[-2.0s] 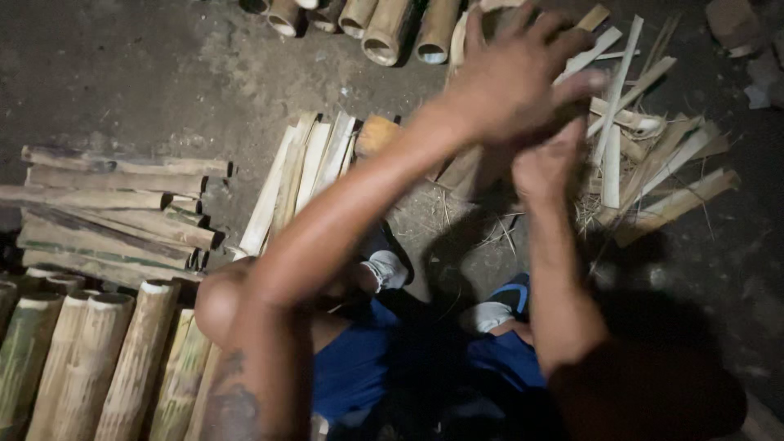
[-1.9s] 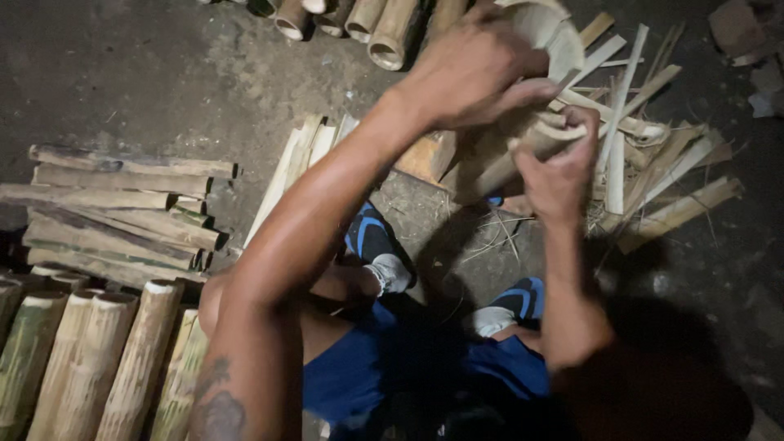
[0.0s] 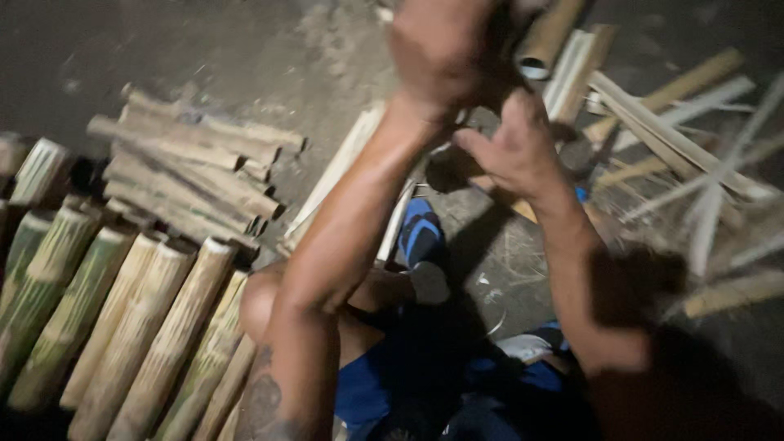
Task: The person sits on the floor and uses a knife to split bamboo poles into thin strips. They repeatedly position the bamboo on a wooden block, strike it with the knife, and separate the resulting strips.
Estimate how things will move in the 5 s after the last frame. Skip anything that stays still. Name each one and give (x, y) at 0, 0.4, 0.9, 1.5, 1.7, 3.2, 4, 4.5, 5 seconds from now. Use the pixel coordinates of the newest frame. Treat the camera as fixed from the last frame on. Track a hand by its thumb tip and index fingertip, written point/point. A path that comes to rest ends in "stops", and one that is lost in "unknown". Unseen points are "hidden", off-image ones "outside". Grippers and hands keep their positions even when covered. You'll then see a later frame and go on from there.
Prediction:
curved bamboo slat: (472, 80) (536, 136) (529, 115) (550, 116) (597, 133) (463, 89) (634, 187) (664, 238) (601, 224)
narrow bamboo strip: hidden (557, 129) (543, 151) (532, 243) (622, 270) (609, 247) (762, 219) stops
green-streaked bamboo slat: hidden hidden hidden hidden hidden hidden (604, 148) (475, 95) (586, 124)
left hand: (492, 22)/outside (619, 59)/(592, 53) (634, 7)/(608, 8) (537, 83)/(519, 91) (645, 70)/(610, 91) (395, 8)/(398, 11) (696, 90)/(680, 88) outside/(419, 6) (659, 108)/(635, 107)
right hand: (470, 130)/(486, 78) (566, 116)/(581, 87) (592, 116)/(613, 122) (717, 243)/(717, 249) (777, 264)/(774, 267) outside (690, 163)/(672, 161) (670, 280)/(721, 270) (593, 234)/(648, 214)

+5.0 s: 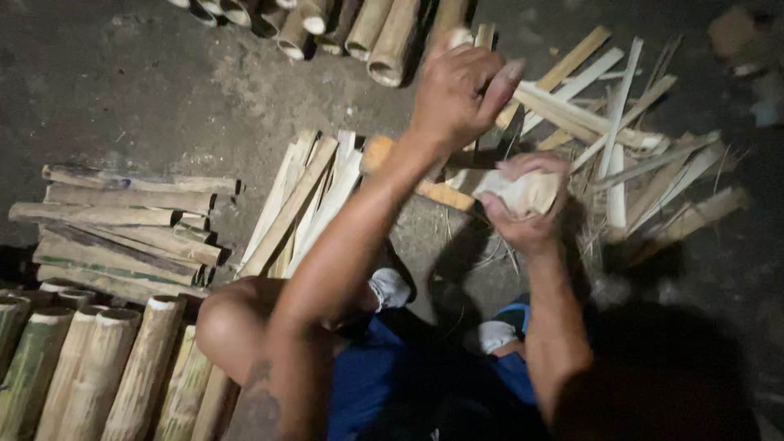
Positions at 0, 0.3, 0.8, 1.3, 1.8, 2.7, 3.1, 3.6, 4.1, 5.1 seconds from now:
knife with blue handle: (519, 148) (519, 148) (519, 148) (519, 148) (519, 148) (587, 175) (548, 146) (545, 136) (608, 147) (611, 153)
curved bamboo slat: (505, 189) (533, 183) (525, 202) (439, 156) (368, 88) (516, 177) (507, 176) (506, 175) (535, 189) (528, 206)
green-streaked bamboo slat: (451, 98) (432, 112) (396, 100) (256, 74) (281, 123) (322, 207) stops
left hand: (514, 72)/(500, 76) (524, 74)/(515, 61) (395, 40)/(391, 37) (264, 33)/(238, 15) (382, 92)/(354, 34) (520, 200)/(528, 129) (510, 206)/(516, 138) (512, 205)/(517, 134) (538, 206)/(527, 164) (518, 205)/(513, 185)
right hand: (501, 200)/(540, 171) (542, 170)/(600, 123) (538, 169)/(566, 160) (511, 116)/(503, 117) (423, 141)/(417, 146) (552, 236)/(574, 201) (534, 233)/(536, 202) (534, 229)/(540, 204) (587, 234)/(600, 205) (575, 239)/(596, 222)

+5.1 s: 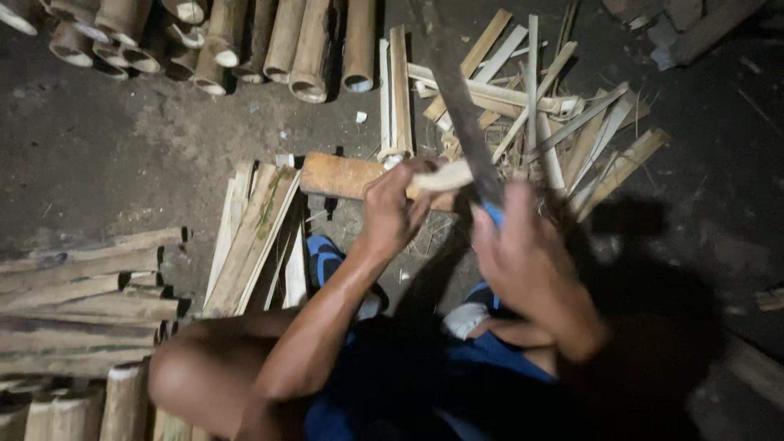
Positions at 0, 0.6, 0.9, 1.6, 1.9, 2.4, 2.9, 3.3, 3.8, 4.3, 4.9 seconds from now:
knife with blue handle: (462, 120) (430, 90) (438, 76) (430, 193) (401, 171) (418, 190) (467, 196) (655, 105) (472, 126) (449, 125) (430, 117)
curved bamboo slat: (439, 184) (455, 115) (471, 106) (432, 137) (370, 140) (349, 134) (327, 134) (386, 125) (447, 164) (446, 172) (439, 164)
thin bamboo sliver: hidden hidden hidden hidden hidden (466, 243) (445, 194) (612, 111) (614, 159) stops
left hand: (430, 185)/(421, 167) (390, 16)/(379, 7) (378, 2)/(380, 7) (441, 141)/(433, 114) (367, 96)/(335, 99) (314, 87)/(290, 94) (252, 81)/(220, 86) (368, 98)/(327, 74) (457, 186)/(444, 126) (453, 192)/(446, 136) (435, 185)/(423, 133)
right hand: (472, 205)/(487, 185) (469, 138)/(490, 139) (496, 159)/(526, 168) (420, 203)/(428, 203) (396, 216)/(401, 213) (417, 220)/(431, 203) (466, 231)/(479, 217) (607, 147)/(639, 134) (488, 222)/(501, 180) (472, 222)/(479, 185) (460, 205)/(473, 185)

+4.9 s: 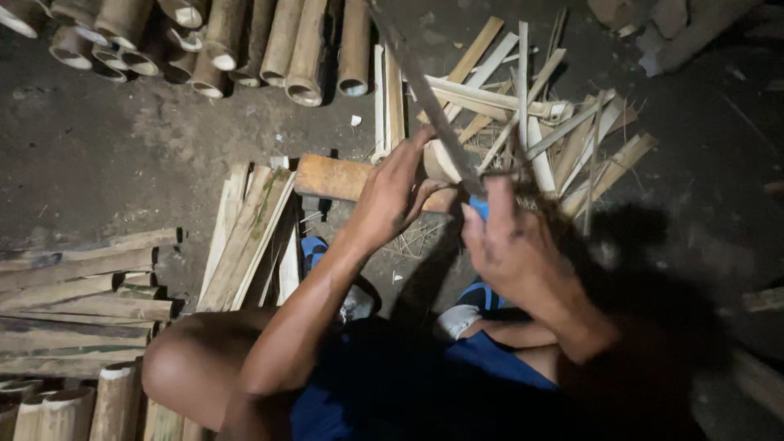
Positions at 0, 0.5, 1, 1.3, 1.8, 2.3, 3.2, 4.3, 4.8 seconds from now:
knife with blue handle: (435, 116) (421, 98) (410, 116) (422, 69) (418, 137) (420, 165) (400, 191) (433, 202) (425, 198)
curved bamboo slat: (441, 165) (437, 168) (443, 139) (467, 105) (502, 116) (521, 100) (309, 133) (408, 104) (402, 92)
flat tan bamboo strip: hidden hidden hidden hidden hidden hidden hidden (455, 75) (455, 47)
left hand: (436, 186)/(426, 135) (404, 145)/(386, 106) (362, 20)/(338, 10) (368, 40)/(348, 25) (383, 67)/(363, 60) (410, 103)/(400, 102) (223, 96)/(208, 73) (405, 66)/(393, 34) (398, 71)/(381, 41)
right hand: (463, 203)/(475, 184) (469, 188)/(483, 163) (472, 156)/(487, 148) (483, 157)/(495, 151) (464, 186)/(464, 168) (472, 203)/(470, 182) (386, 231)/(394, 228) (432, 226)/(442, 209) (428, 213)/(437, 191)

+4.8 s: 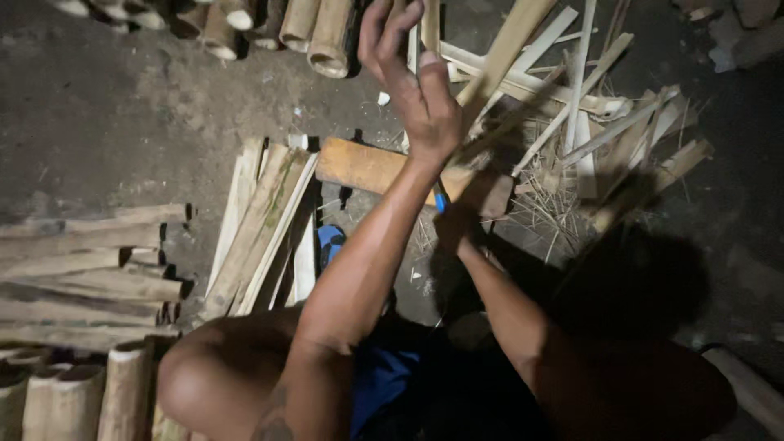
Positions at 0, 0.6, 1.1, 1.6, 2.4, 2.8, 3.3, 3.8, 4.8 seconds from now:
knife with blue handle: (439, 194) (445, 193) (408, 143) (421, 168) (460, 187) (404, 139) (400, 128) (440, 189) (402, 140)
curved bamboo slat: (431, 98) (370, 152) (396, 170) (394, 160) (413, 149) (401, 147) (394, 141) (400, 137) (394, 149)
flat tan bamboo strip: (505, 51) (554, 120) stops
left hand: (428, 71)/(411, 34) (331, 99)/(320, 94) (396, 141)/(385, 136) (379, 115)/(370, 109) (377, 118)/(373, 88) (395, 125)/(380, 117) (398, 117)/(383, 112) (404, 99)/(391, 90) (374, 102)/(361, 95)
right hand: (440, 210)/(452, 186) (455, 236)/(462, 227) (447, 235)/(443, 240) (441, 224)/(442, 223) (450, 230)/(448, 242) (432, 230)/(430, 227) (439, 224)/(440, 220) (449, 229)/(449, 233) (433, 218)/(432, 217)

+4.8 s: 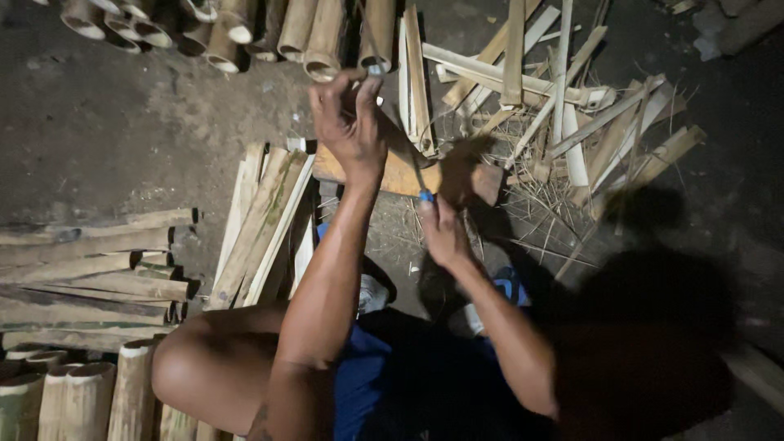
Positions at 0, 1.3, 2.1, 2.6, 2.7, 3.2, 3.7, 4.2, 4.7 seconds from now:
knife with blue handle: (402, 135) (447, 189) (429, 199) (451, 189) (428, 197) (439, 191) (421, 178) (434, 180) (413, 170)
curved bamboo slat: (390, 132) (390, 87) (360, 170) (366, 176) (374, 170) (364, 170) (361, 137) (357, 133) (354, 125)
left hand: (371, 89)/(359, 82) (397, 133)/(395, 119) (299, 129)/(320, 137) (276, 155)/(313, 148) (283, 150)/(324, 147) (271, 142)/(310, 140) (359, 120)/(328, 101) (339, 99)/(313, 81) (338, 95)/(309, 88)
right hand: (432, 208)/(432, 209) (458, 230)/(453, 248) (431, 221)/(437, 219) (456, 233)/(459, 235) (445, 236)/(446, 235) (450, 230)/(454, 227) (442, 222)/(448, 217) (450, 210)/(455, 213) (431, 210)/(433, 206)

